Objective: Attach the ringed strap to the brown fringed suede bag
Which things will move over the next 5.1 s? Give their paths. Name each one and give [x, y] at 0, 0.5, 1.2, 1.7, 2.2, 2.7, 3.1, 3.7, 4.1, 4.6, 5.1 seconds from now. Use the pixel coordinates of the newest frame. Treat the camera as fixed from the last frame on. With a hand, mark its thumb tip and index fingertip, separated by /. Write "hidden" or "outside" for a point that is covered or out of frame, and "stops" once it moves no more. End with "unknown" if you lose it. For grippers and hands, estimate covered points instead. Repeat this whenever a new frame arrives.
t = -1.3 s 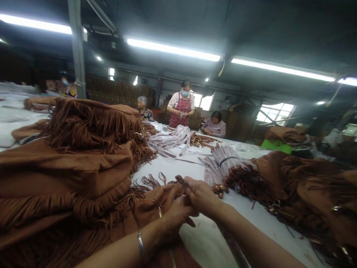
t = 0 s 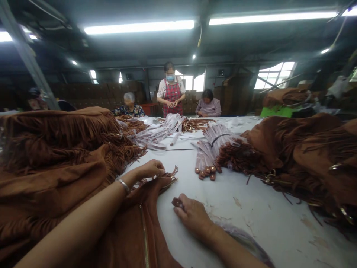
brown fringed suede bag: [134, 234] [141, 207] [138, 223] outside outside outside outside outside outside outside outside
plastic-wrapped brown strap: [240, 235] [236, 232] [204, 184] [192, 188] [187, 185] [192, 184] [190, 183] [194, 183] [192, 185] [193, 186] [195, 187]
left hand: [165, 175]/[164, 174] [176, 178]/[172, 179] [191, 189]/[187, 188] [186, 196]/[179, 198] [185, 197]/[178, 193] [184, 195]/[178, 186] [185, 196]/[177, 186] [186, 202]/[180, 194] [188, 207]/[182, 198] [188, 209]/[186, 197] [191, 212]/[189, 201]
right hand: [177, 209]/[178, 206] [181, 201]/[179, 198] [194, 182]/[196, 185] [194, 178]/[193, 188] [188, 180]/[184, 181] [189, 179]/[192, 187] [178, 184]/[183, 189] [186, 187]/[190, 193] [184, 189]/[190, 196] [186, 190]/[192, 196] [190, 194]/[194, 199]

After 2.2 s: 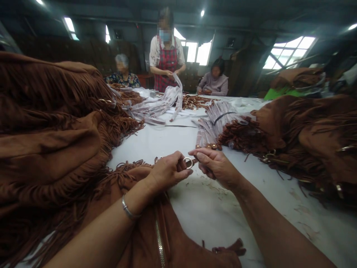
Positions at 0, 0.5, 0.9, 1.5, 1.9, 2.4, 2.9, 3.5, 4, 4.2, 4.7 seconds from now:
brown fringed suede bag: [146, 238] [146, 239] [146, 237] [147, 242] [147, 245] [147, 244] [148, 244] [147, 242] [147, 245] [148, 247] [148, 248]
plastic-wrapped brown strap: [195, 159] [198, 158] [198, 157] [203, 157] [200, 159] [201, 159] [203, 161] [212, 170] [216, 174] [214, 175] [210, 174]
left hand: [190, 170]/[183, 166] [190, 168]/[183, 159] [190, 169]/[182, 159] [191, 174]/[186, 166] [193, 179]/[188, 170] [193, 180]/[192, 170] [197, 183]/[196, 173] [196, 175]/[195, 162] [199, 180]/[194, 173] [199, 182]/[194, 174] [199, 183]/[197, 172]
right hand: [197, 153]/[190, 154] [195, 153]/[197, 161] [186, 157]/[189, 162] [194, 160]/[197, 166] [191, 162]/[196, 169] [193, 163]/[198, 169] [198, 167]/[200, 172] [204, 161]/[205, 168] [204, 163]/[199, 165] [200, 166]/[197, 167] [198, 167]/[196, 166]

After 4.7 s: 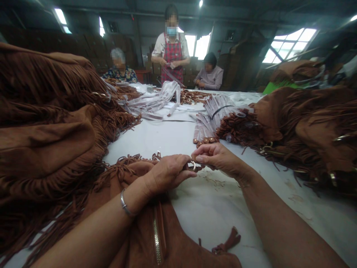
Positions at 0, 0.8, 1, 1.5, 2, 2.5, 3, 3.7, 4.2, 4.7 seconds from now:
brown fringed suede bag: [144, 237] [142, 235] [141, 235] [143, 236] [144, 236] [145, 226] [130, 180] [143, 214] [146, 221] [132, 176]
plastic-wrapped brown strap: [206, 165] [203, 165] [204, 165] [208, 166] [211, 169] [208, 169] [215, 174] [210, 171] [212, 178] [212, 172]
left hand: [195, 174]/[193, 164] [193, 172]/[195, 162] [193, 172]/[195, 161] [196, 178]/[196, 170] [196, 175]/[192, 166] [195, 176]/[193, 166] [197, 182]/[193, 173] [193, 177]/[189, 171] [194, 177]/[186, 171] [191, 172]/[186, 170]
right hand: [194, 158]/[193, 158] [194, 155]/[193, 158] [195, 154]/[191, 157] [199, 161]/[195, 162] [195, 161]/[200, 168] [197, 161]/[201, 168] [202, 169]/[205, 173] [199, 162]/[201, 170] [198, 170]/[201, 178] [198, 165]/[202, 171]

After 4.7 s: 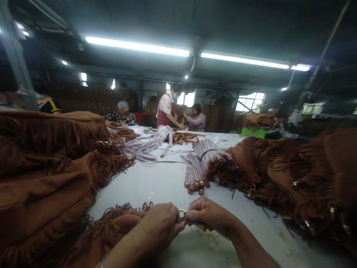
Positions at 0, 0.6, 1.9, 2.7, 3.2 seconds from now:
brown fringed suede bag: [117, 234] [119, 232] hidden [123, 237] outside
plastic-wrapped brown strap: [198, 223] [198, 225] [202, 235] [218, 228] [220, 219]
right hand: [185, 215]/[189, 223] [184, 214]/[189, 222] [190, 231]/[195, 235] [245, 254]/[237, 242] [214, 201]/[213, 209]

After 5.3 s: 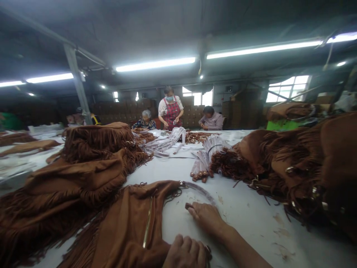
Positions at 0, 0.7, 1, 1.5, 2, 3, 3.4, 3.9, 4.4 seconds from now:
brown fringed suede bag: [131, 227] [137, 205] [139, 199] [138, 205] [137, 202] [135, 207] stops
plastic-wrapped brown strap: [208, 196] [190, 188] [190, 186] [188, 188] [185, 189] [180, 192] [180, 193] [181, 193] [187, 193]
left hand: [206, 251]/[200, 252] [198, 221]/[192, 209] [188, 214]/[187, 207] [186, 212]/[182, 207] [184, 208]/[181, 203] [182, 222]/[183, 209] [181, 220]/[178, 212] [183, 217]/[182, 209] [186, 214]/[186, 205]
right hand: [190, 208]/[192, 211] [194, 191]/[195, 204] [189, 193]/[189, 204] [192, 192]/[194, 203] [188, 195]/[191, 206] [181, 201]/[185, 211] [183, 203]/[187, 211] [182, 201]/[187, 207] [191, 196]/[196, 208]

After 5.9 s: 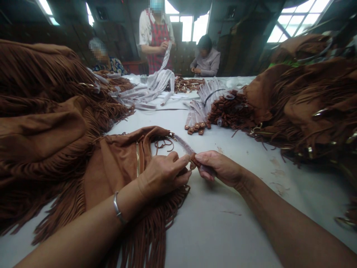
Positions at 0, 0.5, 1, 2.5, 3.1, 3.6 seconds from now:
left hand: [188, 171]/[189, 159] [187, 168]/[185, 163] [189, 176]/[188, 166] [185, 175]/[186, 159] [189, 180]/[182, 171] [188, 177]/[180, 169]
right hand: [194, 156]/[198, 169] [194, 155]/[197, 168] [194, 156]/[195, 168] [189, 166]/[193, 179] [190, 170]/[194, 181] [189, 173]/[195, 183]

